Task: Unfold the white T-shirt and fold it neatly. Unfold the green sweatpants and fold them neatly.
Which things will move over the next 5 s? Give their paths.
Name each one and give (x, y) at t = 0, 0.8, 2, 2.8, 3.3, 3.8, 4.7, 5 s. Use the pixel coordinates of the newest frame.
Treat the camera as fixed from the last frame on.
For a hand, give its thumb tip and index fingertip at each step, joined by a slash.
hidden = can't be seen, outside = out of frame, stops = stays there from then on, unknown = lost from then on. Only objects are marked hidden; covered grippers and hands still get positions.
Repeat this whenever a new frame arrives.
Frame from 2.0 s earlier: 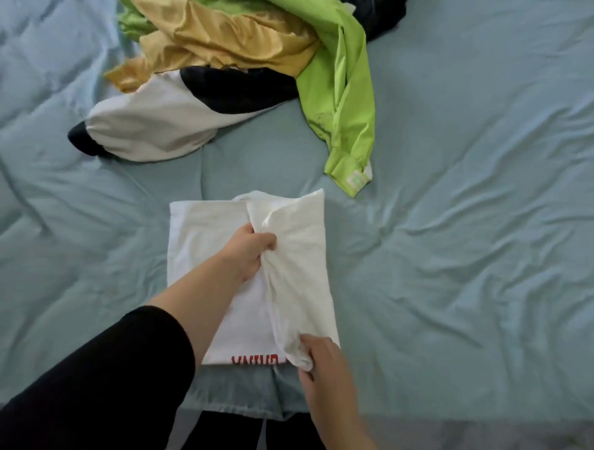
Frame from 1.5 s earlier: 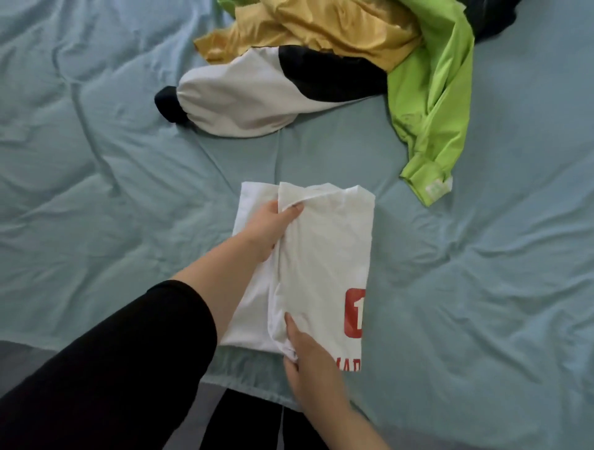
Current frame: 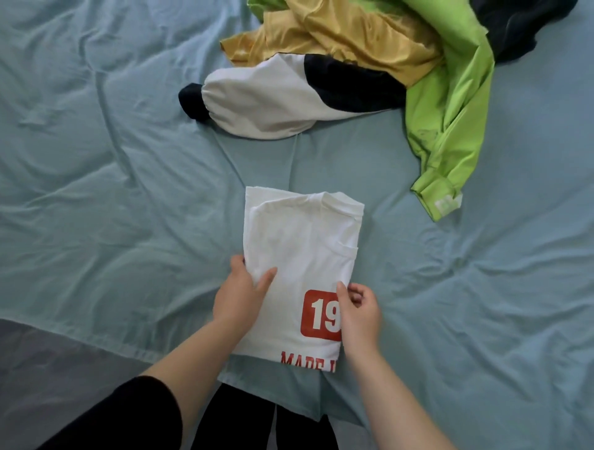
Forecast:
white T-shirt with red print: (299, 276) (509, 251) (495, 238) stops
green sweatpants: (450, 88) (450, 88) (450, 88) (338, 180) (329, 240) (373, 241) (335, 242) (311, 250)
yellow garment: (339, 39) (339, 39) (339, 39) (339, 39) (339, 39) (287, 168) outside outside
left hand: (273, 265)/(249, 259) (499, 214)/(499, 208) (365, 224)/(317, 173) (318, 217)/(328, 187) (297, 232)/(286, 235) (269, 130)/(285, 122) (295, 191)/(316, 176) (287, 190)/(288, 190)
right hand: (340, 282)/(345, 285) (578, 247)/(558, 250) (416, 147)/(470, 102) (335, 316)/(314, 298) (349, 232)/(337, 229) (401, 251)/(391, 246) (415, 203)/(411, 191) (344, 204)/(347, 218)

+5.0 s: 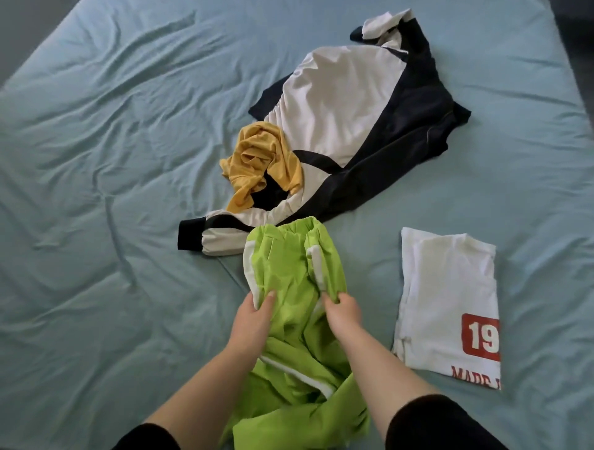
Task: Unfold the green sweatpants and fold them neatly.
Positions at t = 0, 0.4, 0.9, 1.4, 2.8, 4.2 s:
green sweatpants: (297, 334) (304, 278) (300, 262) (314, 270) (269, 272) (255, 316)
left hand: (270, 288)/(271, 286) (231, 215)/(238, 216) (278, 295)/(268, 302) (323, 354)/(304, 337) (187, 383)/(199, 390) outside
right hand: (321, 289)/(326, 300) (396, 209)/(390, 223) (304, 299)/(325, 307) (378, 346)/(385, 355) (254, 382)/(249, 384) outside

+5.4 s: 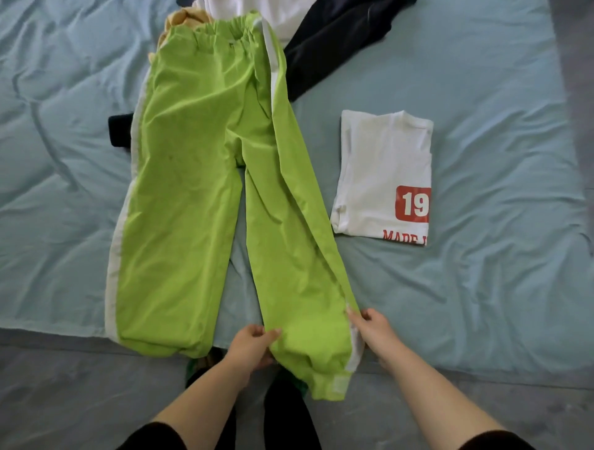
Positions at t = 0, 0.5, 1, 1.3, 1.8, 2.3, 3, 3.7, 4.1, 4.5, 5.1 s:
green sweatpants: (237, 158) (229, 168) (229, 179) (231, 180) (237, 163) (260, 158) (263, 164) (249, 164) (231, 163) (203, 167) (199, 189)
left hand: (281, 333)/(276, 338) (255, 312)/(256, 317) (247, 253)/(248, 257) (238, 258)/(234, 255) (258, 200)/(246, 155) (288, 164)/(274, 133) (261, 96)/(250, 68) (321, 139)/(294, 116) (315, 177)/(321, 160) (168, 149)/(176, 150) (147, 160)/(153, 163)
right hand: (346, 313)/(352, 322) (340, 302)/(332, 314) (317, 235)/(320, 246) (338, 244)/(337, 253) (319, 192)/(329, 200) (355, 99)/(360, 116) (344, 59)/(347, 74) (333, 85)/(339, 94) (314, 65)/(315, 25) (205, 45)/(216, 33) (233, 150)/(248, 148)

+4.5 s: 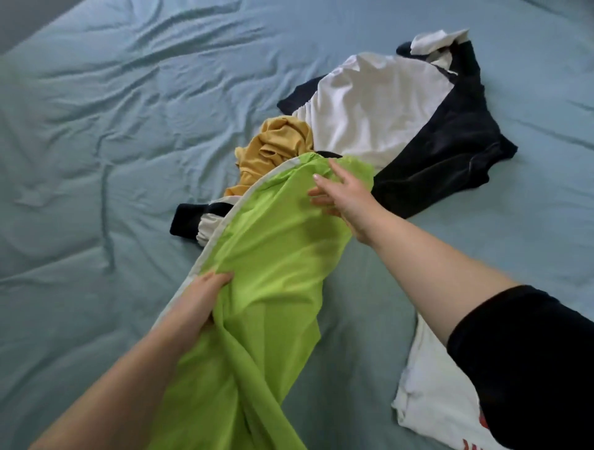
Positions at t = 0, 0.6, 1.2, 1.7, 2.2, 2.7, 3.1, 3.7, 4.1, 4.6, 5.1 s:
green sweatpants: (265, 302) (250, 312) (243, 327) (233, 336) (232, 332) (233, 332) (231, 336) (238, 327) (237, 326) (239, 317) (251, 301)
left hand: (233, 272)/(240, 273) (203, 265)/(206, 265) (244, 408)/(245, 396) outside/(153, 424) outside (119, 445)/(121, 447) (124, 440)/(127, 431) (147, 357)/(150, 359) (180, 296)/(181, 297) (209, 253)/(210, 253) (237, 203)/(238, 207)
right hand: (312, 179)/(323, 163) (300, 280)/(314, 274) outside outside outside outside outside (245, 409)/(248, 408) (295, 344)/(289, 341) (316, 311)/(309, 307) (310, 252)/(316, 257)

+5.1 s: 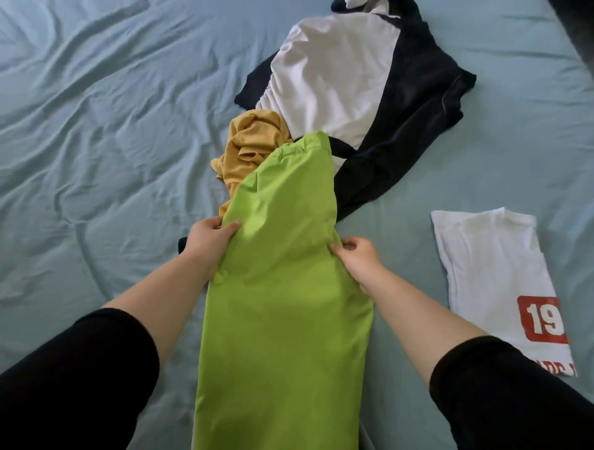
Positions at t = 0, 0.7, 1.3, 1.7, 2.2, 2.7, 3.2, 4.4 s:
green sweatpants: (286, 311) (289, 300) (291, 284) (291, 284) (291, 282) (289, 304) (290, 339) (289, 371)
left hand: (239, 220)/(240, 224) (251, 185)/(248, 190) (268, 166)/(251, 125) (289, 259)/(277, 210) (246, 175)/(239, 175) (231, 205)/(249, 216) (266, 262)/(262, 254) (248, 342)/(200, 316)
right hand: (327, 243)/(332, 246) (347, 192)/(341, 195) (311, 148)/(315, 126) (293, 250)/(296, 214) (320, 175)/(330, 164) (316, 219)/(301, 216) (325, 276)/(329, 276) (339, 336)/(364, 311)

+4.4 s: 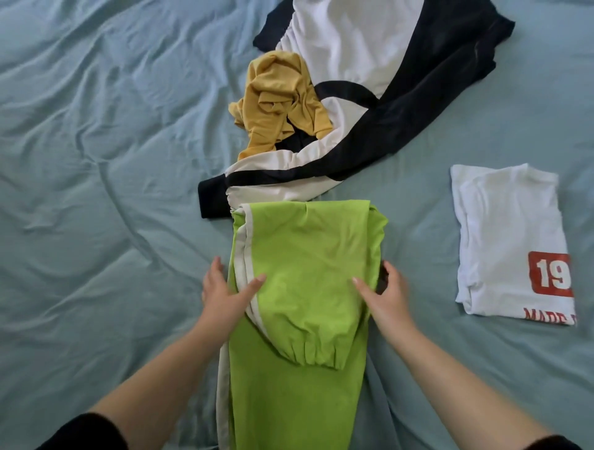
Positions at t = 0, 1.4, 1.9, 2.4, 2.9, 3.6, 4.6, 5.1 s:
green sweatpants: (302, 306) (303, 215) (300, 246) (305, 236) (305, 230) (307, 234) (521, 239) (522, 216)
left hand: (265, 275)/(219, 252) (238, 281)/(265, 258) (259, 310)/(285, 296) (267, 246)/(267, 260) (304, 250)/(303, 217) (278, 252)/(233, 229) (498, 259)/(454, 209) (355, 242)/(294, 209)
right hand: (351, 277)/(375, 257) (352, 294)/(332, 260) (336, 322)/(316, 304) (344, 248)/(347, 263) (311, 252)/(313, 223) (350, 250)/(366, 260) (546, 256)/(580, 233) (435, 209)/(447, 186)

